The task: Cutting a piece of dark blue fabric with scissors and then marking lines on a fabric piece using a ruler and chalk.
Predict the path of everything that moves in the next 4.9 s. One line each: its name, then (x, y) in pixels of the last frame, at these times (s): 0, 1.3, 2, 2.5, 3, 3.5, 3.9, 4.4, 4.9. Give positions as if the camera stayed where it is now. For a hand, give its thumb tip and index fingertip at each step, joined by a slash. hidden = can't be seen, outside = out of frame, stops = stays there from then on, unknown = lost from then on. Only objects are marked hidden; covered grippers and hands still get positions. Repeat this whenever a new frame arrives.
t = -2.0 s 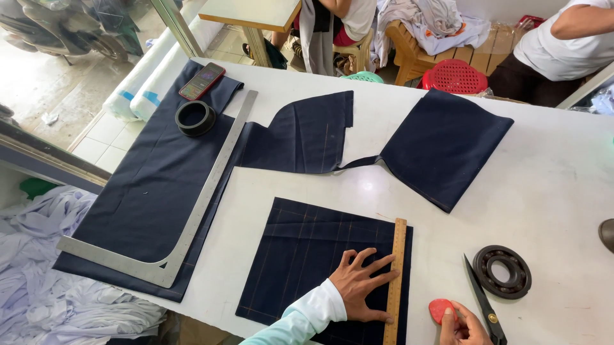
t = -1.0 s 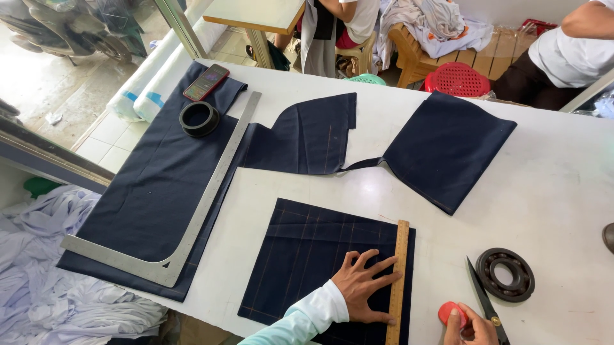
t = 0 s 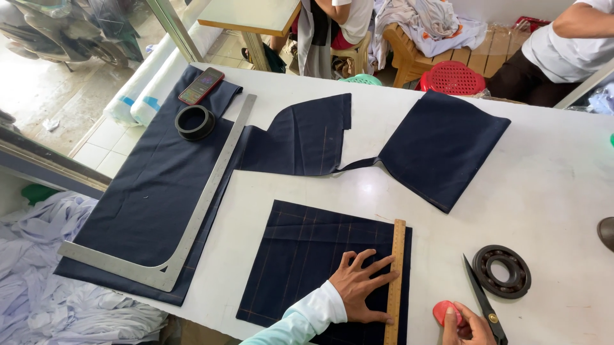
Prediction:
orange tailor's chalk: (446, 313) hidden (465, 304) (443, 296) (442, 304) (448, 329) (448, 323) (435, 311) (432, 309)

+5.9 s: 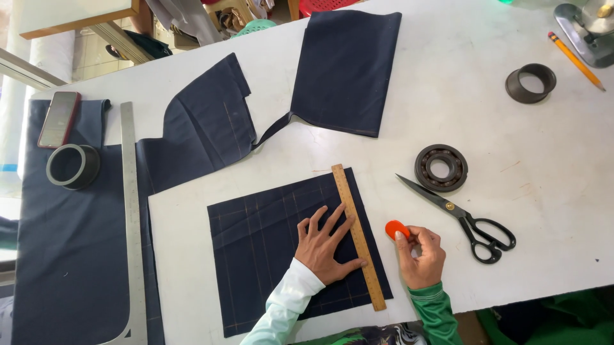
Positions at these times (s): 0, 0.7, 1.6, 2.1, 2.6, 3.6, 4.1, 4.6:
orange tailor's chalk: (397, 230) (397, 226) (393, 228) (393, 227) (392, 228) (390, 248) (390, 249) (389, 259)
right hand: (397, 236)/(403, 234) (397, 230)/(404, 219) (392, 230)/(398, 219) (390, 229)/(397, 218) (390, 228)/(396, 217) (388, 246)/(393, 239) (389, 249)/(392, 239) (387, 263)/(389, 248)

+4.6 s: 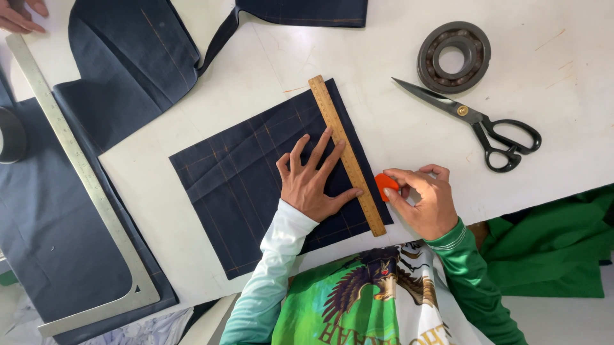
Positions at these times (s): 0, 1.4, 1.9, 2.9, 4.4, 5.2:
orange tailor's chalk: (387, 186) (394, 184) (389, 190) (392, 205) (340, 91) (435, 162)
right hand: (385, 190)/(387, 173) (400, 186)/(400, 171) (393, 191)/(393, 177) (395, 204)/(389, 192) (344, 84)/(336, 77) (442, 165)/(451, 153)

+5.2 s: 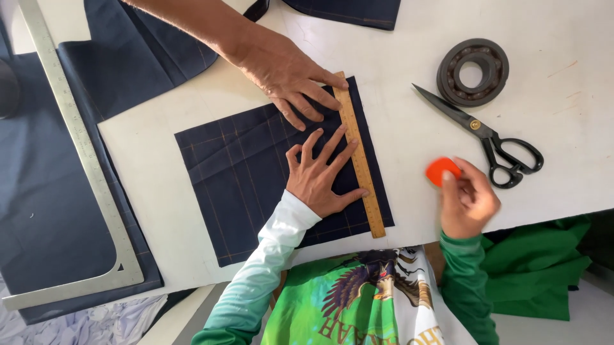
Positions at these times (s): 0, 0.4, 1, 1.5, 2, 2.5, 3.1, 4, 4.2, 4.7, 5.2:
wooden ruler: (358, 154) (357, 156) (357, 158) (358, 158) (356, 157) (356, 159) (361, 158) (355, 162) (355, 162) (351, 164) (343, 167)
orange tailor's chalk: (442, 172) (445, 172) (437, 171) (358, 81) (383, 116) (438, 180) (442, 181) (437, 182) (436, 183) (412, 185) (379, 162)
left hand: (368, 196)/(357, 141) (367, 197)/(357, 143) (369, 197)/(357, 142) (367, 197)/(358, 141) (366, 196)/(356, 142) (364, 197)/(355, 145) (367, 198)/(357, 143) (362, 192)/(353, 143) (370, 198)/(352, 137) (360, 196)/(351, 139) (350, 196)/(344, 142)
right hand: (449, 176)/(459, 164) (453, 175)/(461, 162) (443, 172)/(452, 160) (361, 82)/(366, 68) (375, 115)/(375, 107) (444, 179)/(450, 168) (447, 179)/(453, 169) (442, 178)/(447, 170) (442, 180)/(446, 170) (422, 184)/(417, 172) (378, 164)/(383, 148)

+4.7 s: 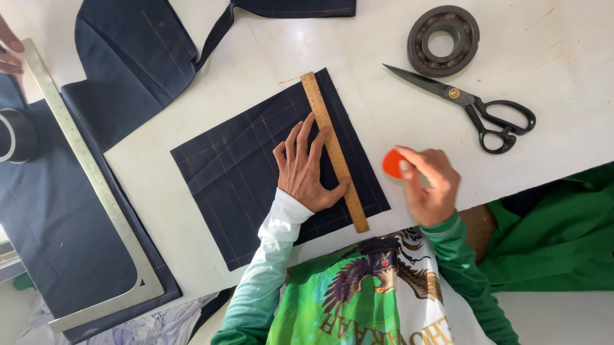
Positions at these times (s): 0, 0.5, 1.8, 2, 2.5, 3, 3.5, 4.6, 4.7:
wooden ruler: (335, 152) (328, 157) (310, 160) (311, 160) (311, 160) (311, 160) stops
orange tailor's chalk: (396, 163) (363, 146) (364, 145) (364, 145) (364, 145) (375, 140) (373, 144) hidden hidden
left hand: (349, 182)/(330, 128) (340, 184)/(324, 132) (328, 193)/(302, 136) (329, 193)/(302, 137) (329, 193)/(302, 136) (327, 193)/(302, 136) (327, 192)/(301, 135) (322, 194)/(296, 137) (322, 195)/(296, 137)
right hand: (406, 160)/(399, 150) (363, 149)/(364, 132) (364, 148)/(366, 132) (364, 148)/(366, 132) (364, 148)/(366, 132) (382, 140)/(382, 124) (379, 144)/(380, 132) (333, 120)/(323, 103) (327, 111)/(318, 93)

